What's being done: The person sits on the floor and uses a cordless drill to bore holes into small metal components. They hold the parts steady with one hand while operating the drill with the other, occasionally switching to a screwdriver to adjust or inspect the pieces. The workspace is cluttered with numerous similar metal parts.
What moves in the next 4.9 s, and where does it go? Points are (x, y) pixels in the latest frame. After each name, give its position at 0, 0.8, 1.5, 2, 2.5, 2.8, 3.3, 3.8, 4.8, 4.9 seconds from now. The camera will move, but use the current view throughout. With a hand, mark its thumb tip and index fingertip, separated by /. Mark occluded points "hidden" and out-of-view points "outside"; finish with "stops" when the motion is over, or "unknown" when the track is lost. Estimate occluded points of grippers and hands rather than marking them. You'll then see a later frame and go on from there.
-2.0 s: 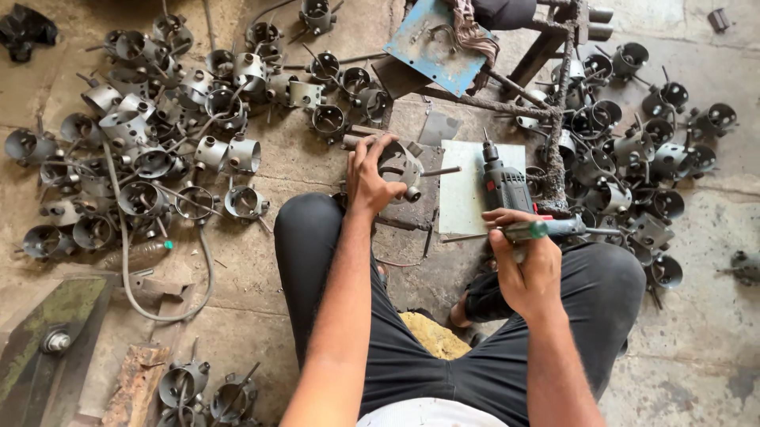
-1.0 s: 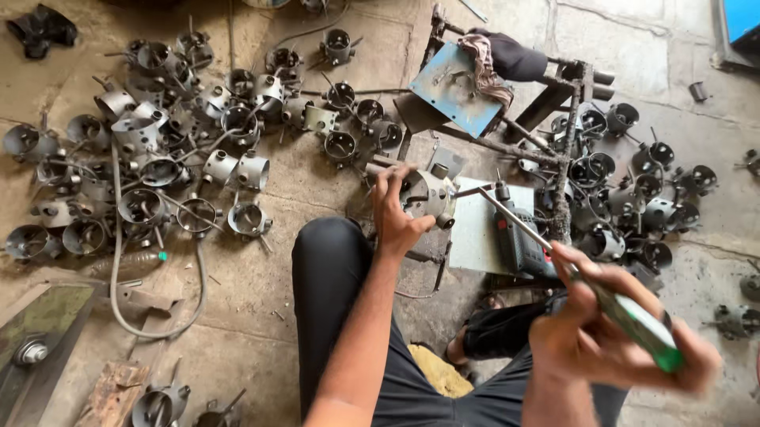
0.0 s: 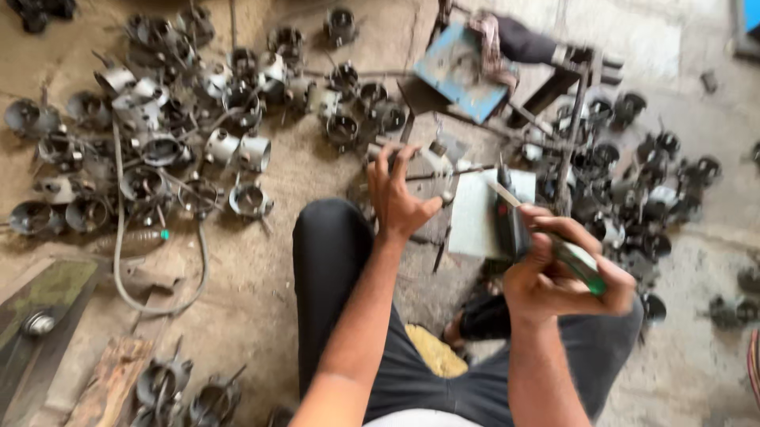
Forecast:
perforated metal cylinder with rod: (425, 176) (409, 162) (433, 177) (422, 183) (392, 168) (505, 143) hidden hidden hidden hidden
green-handled screwdriver: (552, 241) (537, 254) (556, 309) (524, 266) (522, 262) (522, 266) (508, 268) (469, 211) (414, 194) (412, 199)
left hand: (432, 197)/(415, 152) (412, 189)/(390, 135) (438, 208)/(420, 154) (420, 206)/(404, 152) (379, 158)/(366, 162) (502, 123)/(478, 124) (520, 157)/(519, 137) (238, 267)/(239, 261) (348, 219)/(338, 195) (347, 221)/(339, 201)
right hand: (531, 228)/(574, 250) (541, 271)/(590, 297) (536, 270)/(547, 247) (509, 259)/(548, 258) (528, 257)/(548, 243) (527, 260)/(543, 249) (507, 259)/(513, 244) (484, 220)/(491, 216) (399, 217)/(413, 202) (400, 221)/(415, 207)

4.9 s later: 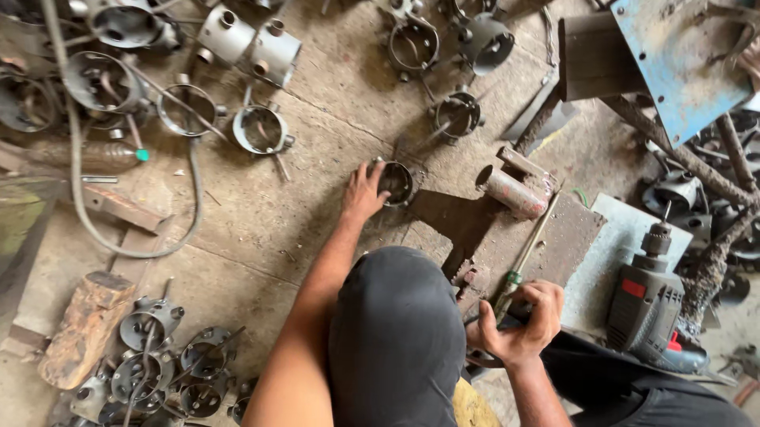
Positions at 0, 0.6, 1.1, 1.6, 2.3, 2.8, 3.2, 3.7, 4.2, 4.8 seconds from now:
green-handled screwdriver: (515, 273) (519, 323) outside outside outside outside outside outside outside outside
perforated metal cylinder with rod: (394, 183) (294, 256) (483, 343) outside (573, 415) (582, 416) (573, 398) (594, 423) (589, 408) (575, 403)
left hand: (383, 192)/(378, 164) (307, 251)/(263, 256) (475, 365)/(426, 338) outside (548, 417)/(578, 359) (557, 420)/(588, 355) (543, 395)/(578, 342) (576, 426)/(603, 363) (569, 409)/(594, 344) (561, 397)/(586, 334)
right hand: (487, 299)/(518, 290) (508, 345)/(526, 355) outside outside outside outside outside outside outside outside

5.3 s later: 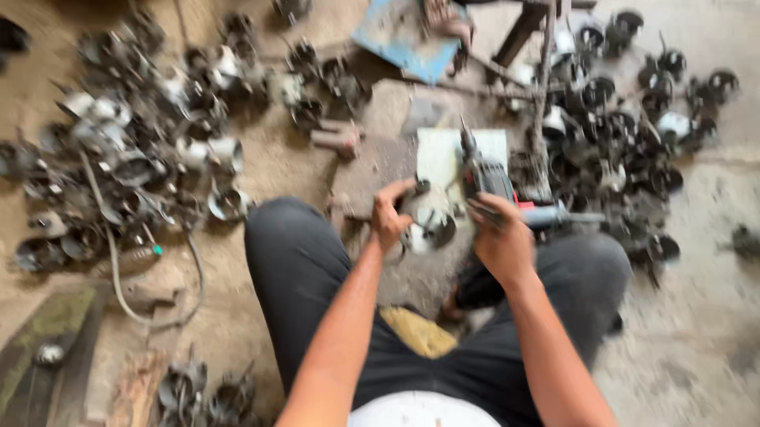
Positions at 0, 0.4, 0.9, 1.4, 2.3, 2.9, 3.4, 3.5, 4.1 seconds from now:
green-handled screwdriver: (482, 209) (630, 274) (633, 298) (602, 399) (553, 378) (560, 315) (482, 254) (531, 293) (528, 287)
perforated metal cylinder with rod: (427, 217) (445, 238) (440, 267) (445, 266) (440, 255) (378, 173) (378, 168) (375, 170) (372, 161)
left hand: (407, 214)/(411, 180) (417, 258)/(424, 203) (426, 278)/(426, 222) (426, 278)/(428, 218) (422, 260)/(415, 216) (357, 189)/(369, 174) (365, 185)/(372, 186) (361, 191)/(367, 194) (364, 198)/(366, 197)
right hand: (494, 211)/(493, 195) (660, 274)/(693, 271) (671, 314)/(654, 295) (667, 416)/(667, 399) (595, 395)/(608, 381) (531, 295)/(580, 302) (468, 232)/(498, 236) (501, 246)/(526, 261) (492, 271)/(516, 274)

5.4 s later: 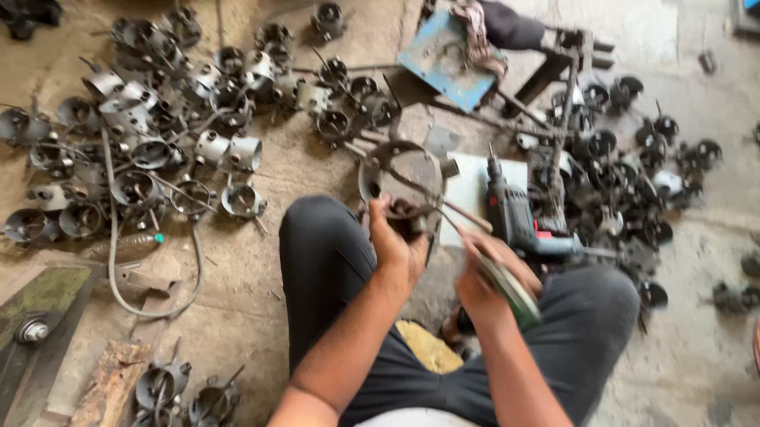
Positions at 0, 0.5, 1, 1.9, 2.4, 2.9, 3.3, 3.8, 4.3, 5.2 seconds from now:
green-handled screwdriver: (489, 270) (504, 285) (456, 242) (500, 269) (479, 236) (474, 236) (473, 236) (513, 256) (463, 251) (405, 224)
perforated metal cylinder with rod: (401, 181) (380, 163) (372, 156) (373, 163) (370, 160) (372, 154) (369, 160) (378, 163) (373, 176) (356, 162)
left hand: (383, 192)/(387, 197) (362, 178)/(377, 170) (345, 174)/(363, 157) (354, 175)/(367, 178) (355, 176)/(362, 179) (360, 174)/(367, 178) (355, 174)/(363, 169) (344, 175)/(365, 162) (343, 187)/(358, 176) (323, 176)/(350, 163)
right hand: (470, 242)/(486, 236) (485, 260)/(513, 263) (442, 227)/(451, 222) (462, 222)/(465, 224) (469, 216)/(475, 220) (468, 215)/(471, 208) (455, 211)/(471, 213) (500, 241)/(502, 240) (452, 245)/(455, 237) (387, 247)/(408, 207)

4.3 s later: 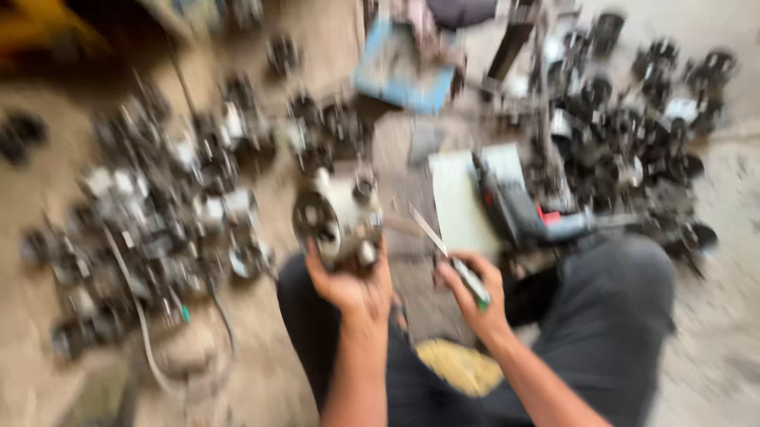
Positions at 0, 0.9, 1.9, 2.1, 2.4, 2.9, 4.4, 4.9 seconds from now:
green-handled screwdriver: (457, 267) (391, 255) (373, 236) (387, 216) stops
perforated metal cylinder with rod: (338, 222) (318, 212) (313, 212) (324, 204) (388, 199) (459, 176) (494, 172) (499, 168)
gray and red power drill: (511, 213) (511, 213) (511, 213) (511, 213) (511, 213) (518, 190) (598, 184) (534, 209)
left hand: (308, 244)/(326, 223) (287, 237)/(315, 212) (291, 235)/(311, 210) (308, 227)/(321, 216) (371, 217)/(363, 206) (486, 201)/(431, 170) (523, 199)/(497, 173) (476, 180)/(501, 182)
right hand: (442, 267)/(444, 256) (377, 284)/(386, 239) (370, 282)/(360, 233) (422, 258)/(427, 213) (478, 216)/(515, 161) (491, 215)/(520, 165) (548, 225)/(587, 189) (526, 250)/(545, 203)

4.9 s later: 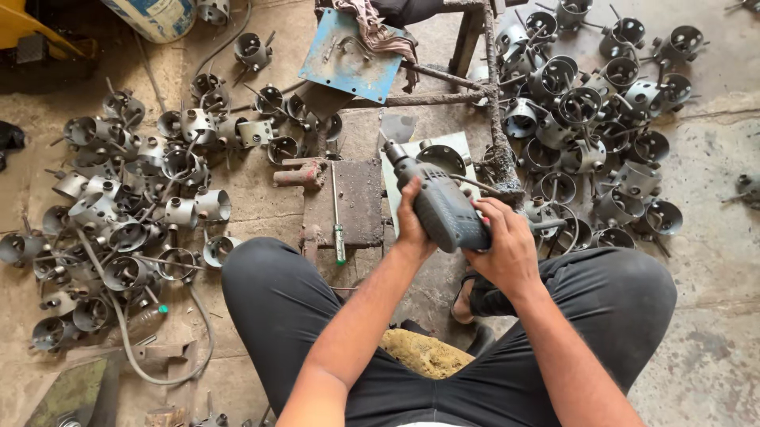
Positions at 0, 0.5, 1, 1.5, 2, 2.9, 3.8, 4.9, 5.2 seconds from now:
gray and red power drill: (443, 208) (442, 206) (533, 178) (518, 188) (504, 190) (494, 167) (459, 122) (467, 116) (463, 116)
left hand: (415, 178)/(446, 179) (415, 177)/(445, 177) (504, 162)/(478, 155) (455, 188)/(439, 146) (461, 190)/(440, 145) (462, 187)/(443, 144) (469, 185)/(443, 137) stops
right hand: (468, 246)/(477, 198) (465, 242)/(473, 202) (528, 210)/(564, 170) (556, 216)/(555, 167) (549, 212)/(542, 167) (555, 195)/(541, 152) (526, 143)/(515, 91) (524, 144)/(524, 98) (521, 145)/(517, 103)

